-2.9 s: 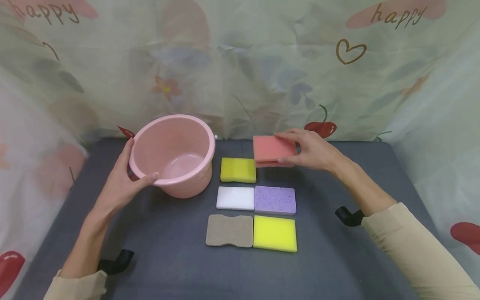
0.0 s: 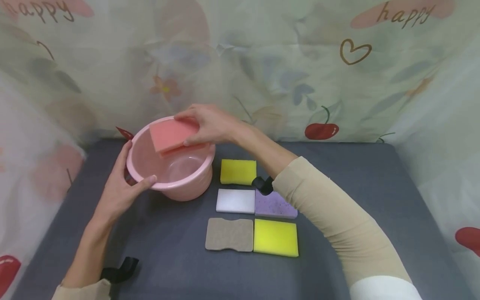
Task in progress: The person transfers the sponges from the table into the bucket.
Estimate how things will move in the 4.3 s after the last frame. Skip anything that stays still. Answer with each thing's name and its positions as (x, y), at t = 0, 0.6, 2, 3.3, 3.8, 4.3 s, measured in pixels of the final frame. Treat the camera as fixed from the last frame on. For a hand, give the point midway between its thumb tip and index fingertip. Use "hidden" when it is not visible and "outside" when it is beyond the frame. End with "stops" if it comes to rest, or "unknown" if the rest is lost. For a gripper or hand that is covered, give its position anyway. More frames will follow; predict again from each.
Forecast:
pink sponge: (175, 136) (163, 144) (185, 169) stops
right hand: (182, 131) (170, 139) (173, 145) (185, 141) (202, 146) (227, 157)

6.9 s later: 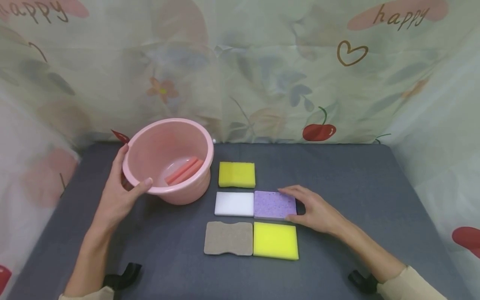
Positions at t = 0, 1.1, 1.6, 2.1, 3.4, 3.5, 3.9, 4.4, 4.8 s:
purple sponge: (275, 205) (276, 203) (279, 195) (271, 179) (205, 147) (200, 145) (183, 147) (170, 145) (165, 148)
right hand: (280, 203) (277, 202) (280, 193) (273, 178) (213, 146) (208, 144) (192, 143) (180, 142) (175, 145)

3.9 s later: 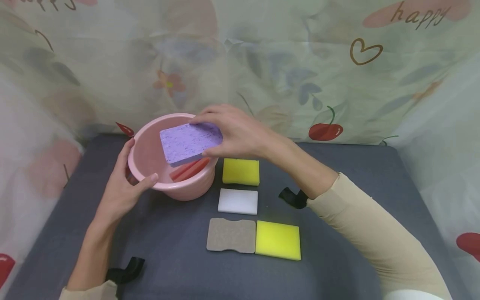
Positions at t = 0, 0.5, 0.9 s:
purple sponge: (191, 143) (177, 141) (171, 144)
right hand: (198, 139) (186, 138) (180, 140)

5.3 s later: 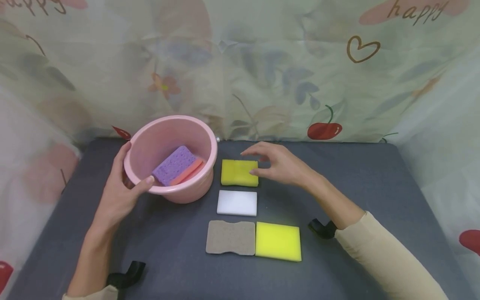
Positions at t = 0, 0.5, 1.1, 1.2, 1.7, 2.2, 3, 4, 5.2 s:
darker yellow scouring sponge: (239, 172) (239, 172) (239, 172) (239, 172) (238, 172) (242, 166) (245, 143) (188, 142) (180, 156)
right hand: (246, 164) (254, 173) (251, 173) (250, 173) (245, 173) (250, 167) (255, 144) (200, 139) (177, 145)

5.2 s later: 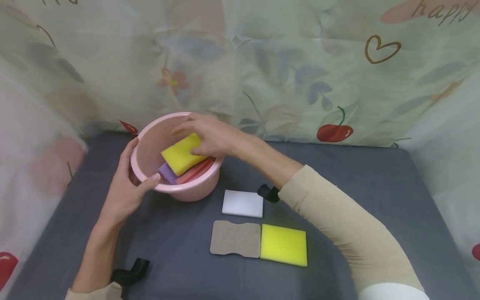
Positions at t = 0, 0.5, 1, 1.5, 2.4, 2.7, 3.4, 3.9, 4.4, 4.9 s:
bright yellow sponge: (284, 245) (284, 245) (284, 245) (284, 245) (284, 245) (285, 246) (288, 240) (277, 230) (257, 206) (234, 184)
right hand: (184, 143) (198, 144) (231, 164) (258, 191) (281, 236) (277, 244) (280, 240) (269, 229) (251, 209) (229, 186)

